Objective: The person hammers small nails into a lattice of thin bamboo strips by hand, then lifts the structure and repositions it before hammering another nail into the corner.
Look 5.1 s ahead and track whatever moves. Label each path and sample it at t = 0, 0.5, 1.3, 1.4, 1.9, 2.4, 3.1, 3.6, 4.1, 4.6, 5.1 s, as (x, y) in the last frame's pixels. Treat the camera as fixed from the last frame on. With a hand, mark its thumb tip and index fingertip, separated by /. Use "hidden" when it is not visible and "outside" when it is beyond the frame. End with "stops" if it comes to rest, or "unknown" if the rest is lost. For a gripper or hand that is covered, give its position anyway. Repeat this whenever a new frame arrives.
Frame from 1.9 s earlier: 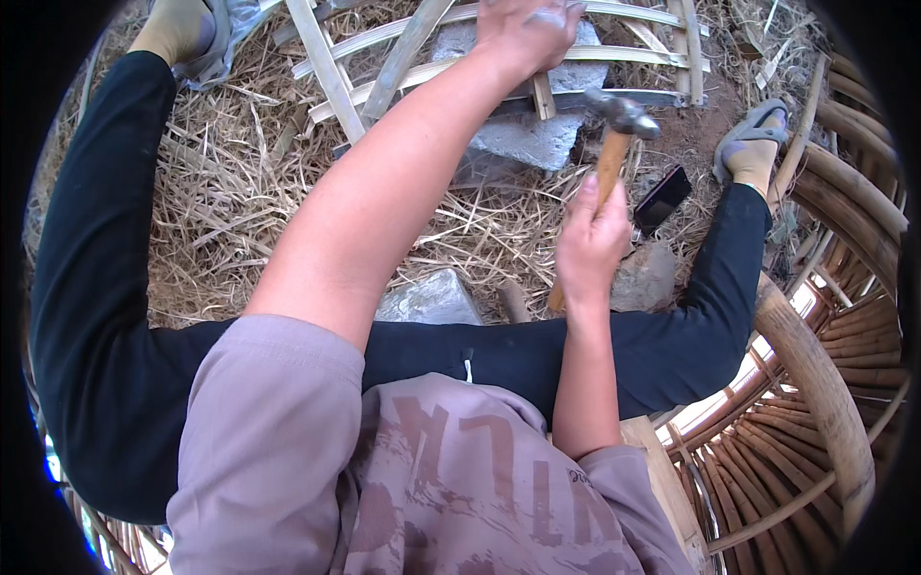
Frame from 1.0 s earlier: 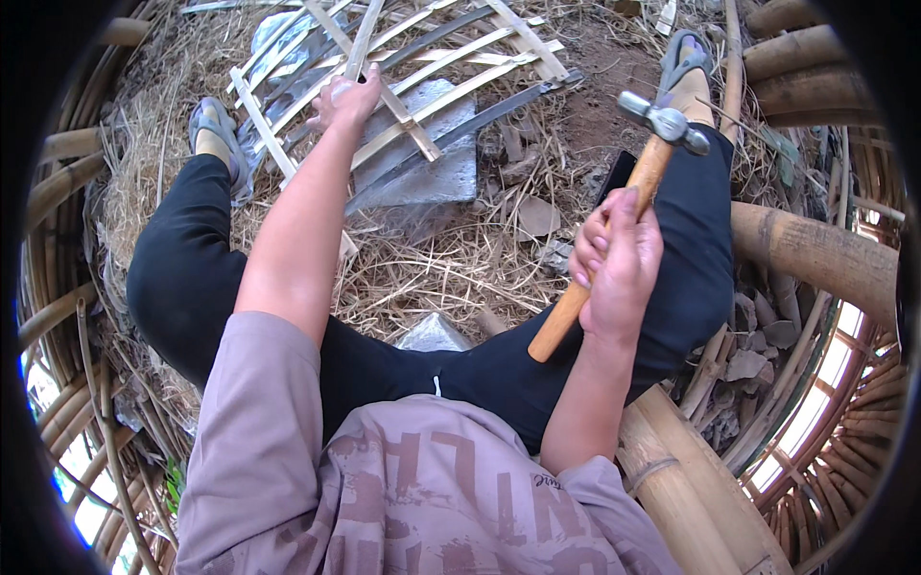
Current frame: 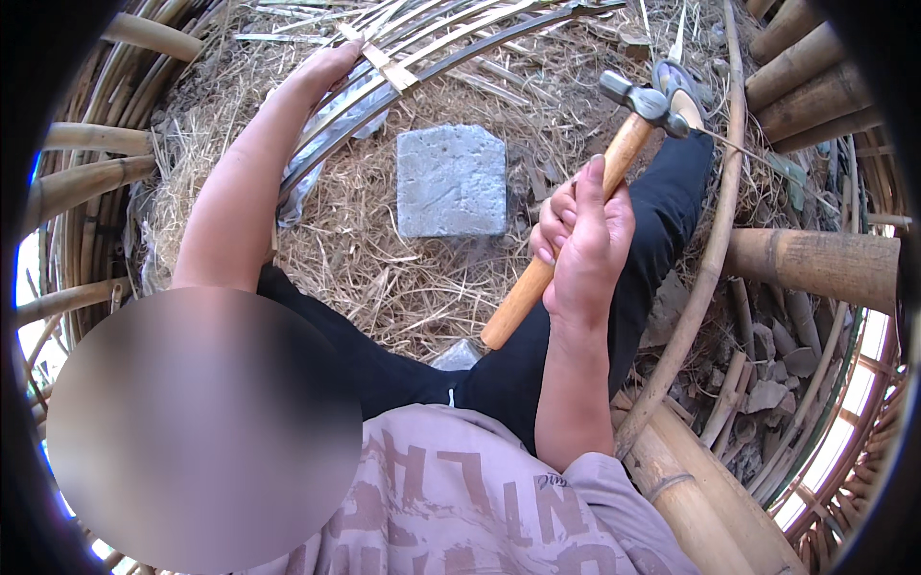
ball-peen hammer with wooden handle: (587, 201) (582, 171) (597, 180) (598, 182) (551, 173) (490, 197) (512, 228) (519, 197) (526, 213) (495, 242) (466, 275)
lattice of thin bamboo strips: (381, 50) (339, 7) outside outside outside (394, 56) (432, 118) (442, 95) (458, 103) (473, 105) (472, 116)
left hand: (361, 40)/(350, 63) outside/(277, 12) outside outside outside (425, 47)/(452, 70) (459, 106)/(498, 114) (463, 195)/(486, 199) (426, 156)/(416, 135) (442, 176)/(432, 140) (444, 173)/(442, 138)
right hand: (598, 155)/(577, 190) (618, 128)/(592, 156) (620, 137)/(605, 152) (625, 138)/(611, 152) (528, 141)/(538, 161) (424, 222)/(469, 193) (496, 243)/(520, 230) (511, 215)/(531, 198) (518, 229)/(537, 216) (479, 241)/(485, 259) (467, 263)/(456, 273)

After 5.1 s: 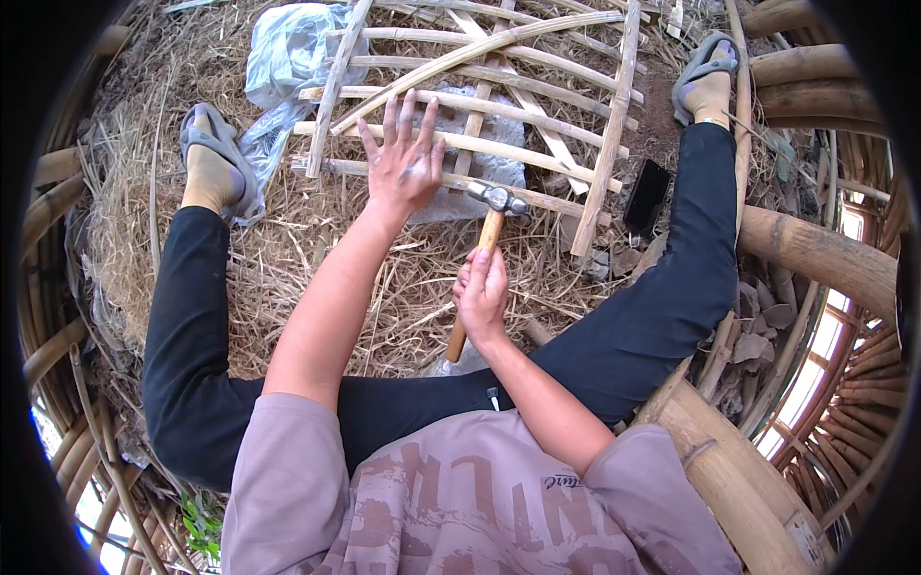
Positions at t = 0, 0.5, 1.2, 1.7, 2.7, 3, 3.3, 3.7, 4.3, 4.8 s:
ball-peen hammer with wooden handle: (481, 263) (485, 261) (494, 263) (476, 259) (527, 256) (561, 208) (542, 181) (585, 174) (676, 147) (691, 141)
right hand: (482, 249)/(468, 260) (490, 246)/(473, 258) (496, 247)/(478, 256) (470, 242)/(467, 252) (507, 262)/(535, 257) (538, 226)/(550, 205) (518, 199)/(531, 176) (558, 186)/(585, 174) (661, 143)/(676, 155) (679, 133)/(682, 147)

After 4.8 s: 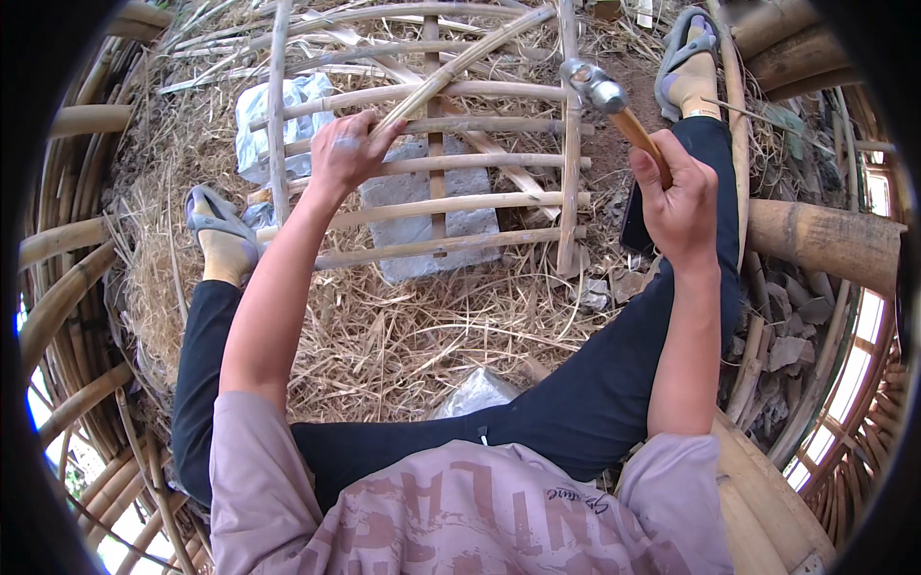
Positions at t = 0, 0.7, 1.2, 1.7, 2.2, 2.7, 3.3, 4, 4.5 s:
ball-peen hammer with wooden handle: (649, 149) (557, 223) (514, 253) (495, 250) (484, 255) (508, 249) (469, 276) (511, 265) (483, 255)
lattice of thin bamboo strips: (424, 103) (338, 136) (356, 133) (354, 140) stops
left hand: (404, 125)/(374, 133) (333, 147)/(320, 175) (399, 167)/(364, 143) (399, 167)/(371, 138) unknown
right hand: (628, 145)/(644, 158) (544, 208)/(543, 243) (504, 228)/(496, 234) (487, 247)/(490, 234) (480, 256)/(486, 238) (485, 247)/(490, 235) (457, 277)/(462, 264) (485, 258)/(493, 248) (476, 260)/(487, 261)

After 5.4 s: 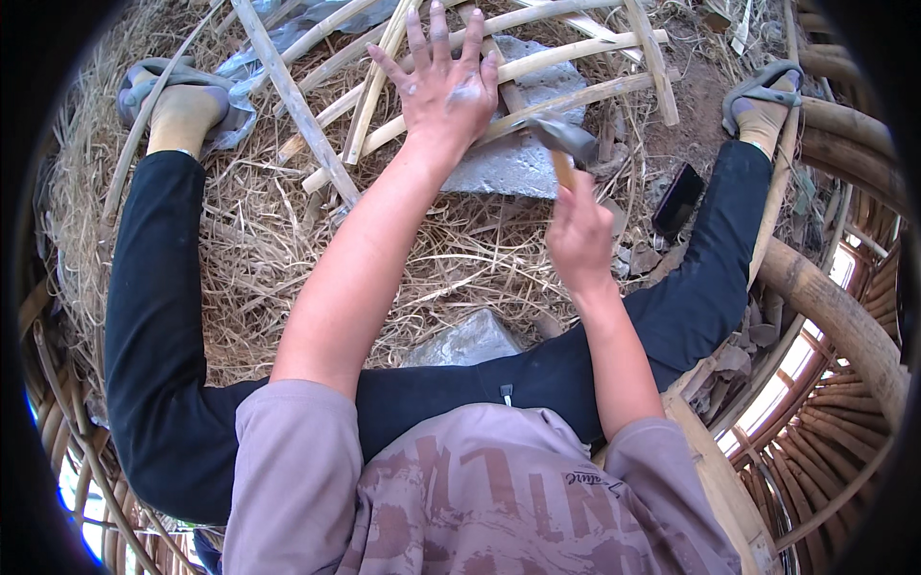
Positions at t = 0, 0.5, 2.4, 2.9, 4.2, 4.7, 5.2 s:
ball-peen hammer with wooden handle: (570, 191) (580, 200) (553, 181) (599, 191) (562, 179) (734, 269) (735, 290)
lattice of thin bamboo strips: (432, 17) (432, 17) (432, 17) (432, 17) (432, 17) (432, 17) outside
left hand: (494, 55)/(476, 9) (495, 54)/(476, 7) (493, 53)/(473, 8) (493, 54)/(469, 8) (497, 46)/(473, 3) (486, 57)/(461, 12) (470, 7)/outside
right hand: (558, 184)/(559, 185) (564, 184)/(566, 179) (551, 175)/(556, 174) (585, 174)/(596, 167) (555, 179)/(565, 143) (747, 248)/(735, 203) unknown

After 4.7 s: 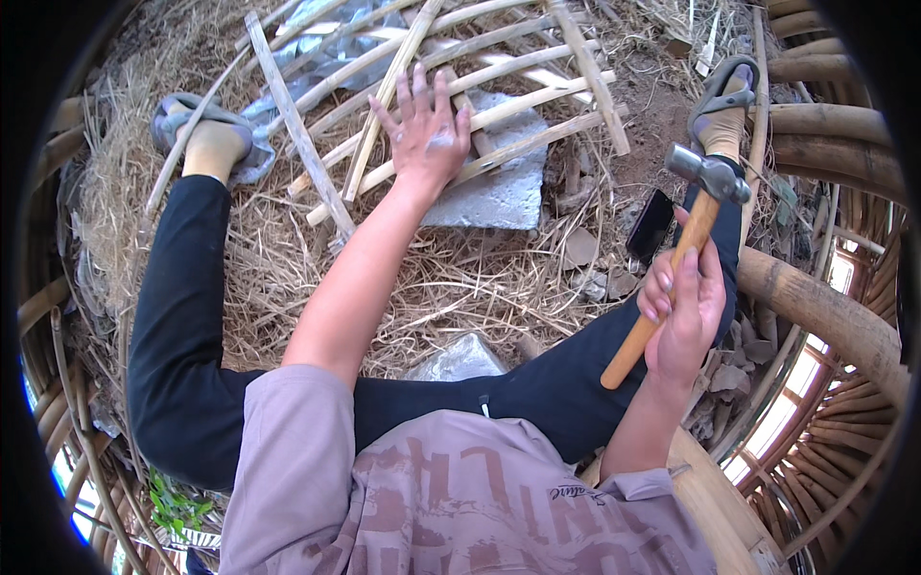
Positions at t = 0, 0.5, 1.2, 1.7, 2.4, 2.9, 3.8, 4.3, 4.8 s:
ball-peen hammer with wooden handle: (676, 266) (679, 284) (683, 311) (675, 311) (816, 341) (743, 255) (690, 167) (624, 202) (594, 214)
lattice of thin bamboo strips: (420, 60) (411, 53) (408, 43) (416, 36) outside hidden (224, 21) (289, 65) (368, 47)
left hand: (461, 107)/(438, 69) (446, 64)/(412, 35) (417, 35)/(387, 20) (422, 25)/(397, 7) unknown

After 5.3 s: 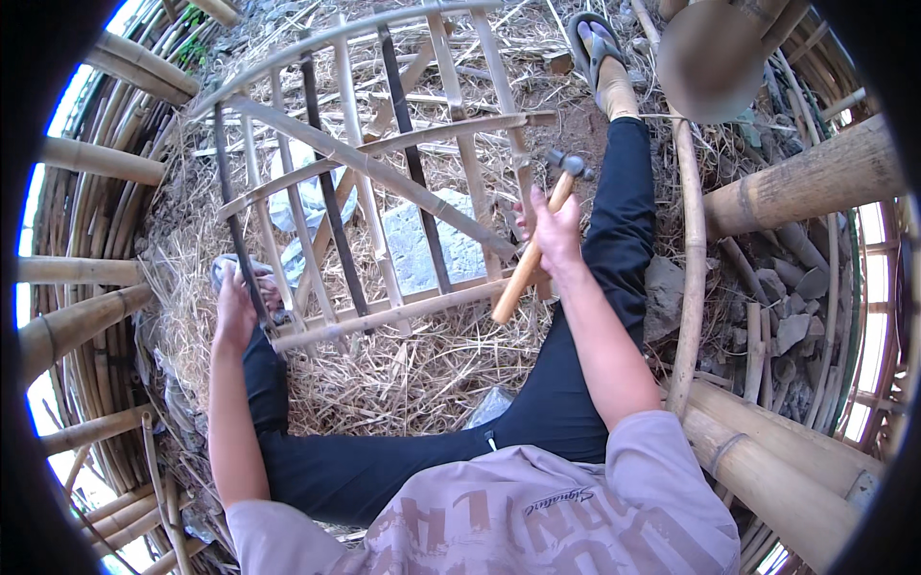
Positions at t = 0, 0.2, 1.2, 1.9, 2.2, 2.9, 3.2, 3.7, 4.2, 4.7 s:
ball-peen hammer with wooden handle: (541, 233) (519, 270) (544, 288) (538, 292) (535, 292) (534, 285) (549, 228) (532, 215) stops
lattice of thin bamboo strips: (377, 172) (376, 204) (395, 228) (400, 224) (398, 224) (405, 216) stops
left hand: (225, 264)/(260, 273) (246, 260)/(275, 274) (291, 263)/(284, 264) (296, 267)/(290, 267) (289, 261)/(288, 264) (451, 205)/(451, 198) (448, 207)/(448, 198) (445, 200)/(443, 192) stops
right hand: (533, 186)/(538, 194) (517, 220)/(525, 229) (537, 245)/(542, 249) (533, 246)/(537, 252) (531, 246)/(535, 252) (538, 238)/(541, 245) (537, 187)/(553, 190) (503, 188)/(526, 181) stops

